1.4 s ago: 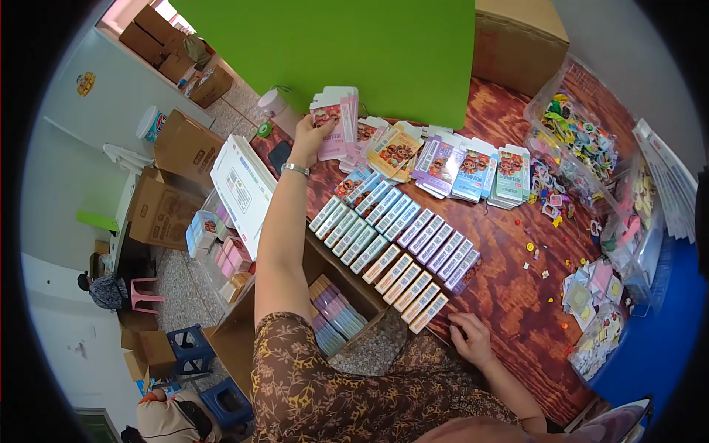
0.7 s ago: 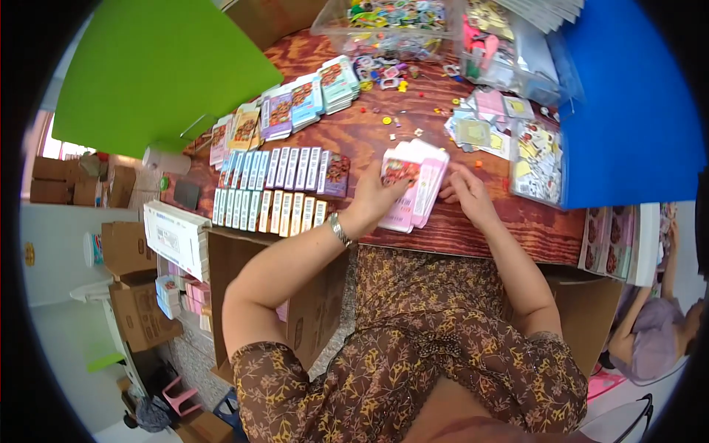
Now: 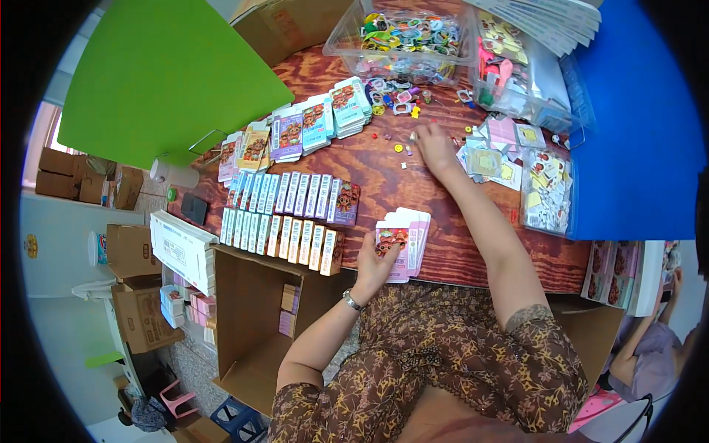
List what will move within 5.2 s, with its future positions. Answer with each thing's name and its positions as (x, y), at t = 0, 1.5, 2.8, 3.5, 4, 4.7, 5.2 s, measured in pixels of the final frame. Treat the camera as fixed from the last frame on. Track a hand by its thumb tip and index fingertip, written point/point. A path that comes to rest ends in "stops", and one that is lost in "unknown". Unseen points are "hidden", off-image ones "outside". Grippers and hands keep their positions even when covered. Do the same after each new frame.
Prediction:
pink printed carton: hidden (398, 225) (474, 266) (460, 266) stops
left hand: (396, 245)/(386, 233) (406, 229)/(365, 188) (465, 250)/(456, 229) (468, 252)/(445, 217) (465, 246)/(449, 217) (467, 250)/(452, 220) (467, 254)/(446, 218)
right hand: (418, 140)/(419, 128) (415, 222)/(411, 192) (475, 245)/(475, 231) (472, 245)/(472, 230) (474, 248)/(471, 233) (480, 250)/(475, 232) (476, 256)/(480, 224)

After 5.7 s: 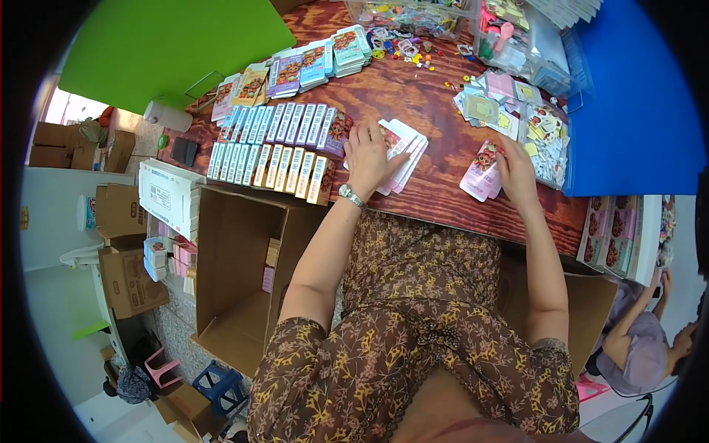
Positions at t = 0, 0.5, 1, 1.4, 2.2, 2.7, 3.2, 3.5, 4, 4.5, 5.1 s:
pink printed carton: (483, 172) (498, 169) stops
pink printed carton: (383, 142) (417, 145) (457, 179) (448, 180) (447, 182) (448, 181) (475, 156) stops
pink printed carton: hidden (369, 148) (369, 148) (369, 148) (369, 148) (369, 148) (380, 144) (405, 136) (440, 166) (454, 174) (450, 179)
left hand: (404, 156)/(369, 116) (433, 162)/(398, 129) (459, 194)/(446, 164) (459, 196)/(438, 158) (452, 197)/(434, 154) (451, 196)/(433, 152) (401, 158)/(365, 120) (427, 160)/(379, 112) (453, 187)/(418, 137) (452, 193)/(442, 160) (456, 197)/(445, 162)
right hand: (499, 155)/(499, 137) (444, 175)/(445, 150) (476, 170)/(469, 162) (460, 179)/(454, 169) (465, 187)/(459, 169) (460, 191)/(462, 167) (506, 148)/(512, 125) (457, 167)/(464, 139) (447, 175)/(456, 149) (451, 191)/(455, 173) (461, 181)/(460, 170)

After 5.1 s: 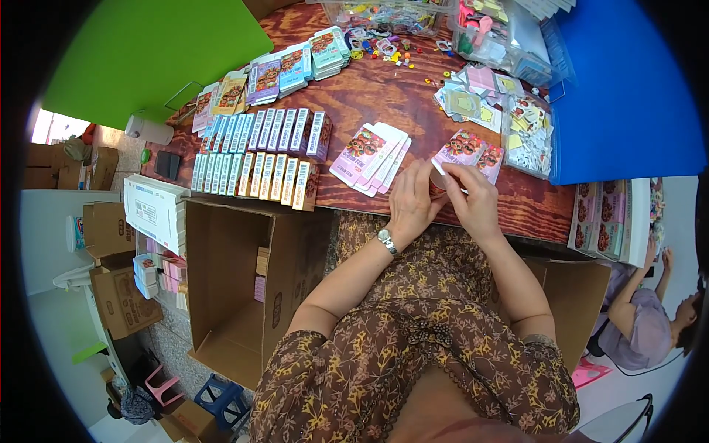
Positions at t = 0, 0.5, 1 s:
left hand: (443, 194)/(430, 160) (441, 194)/(418, 155) (436, 192)/(418, 149)

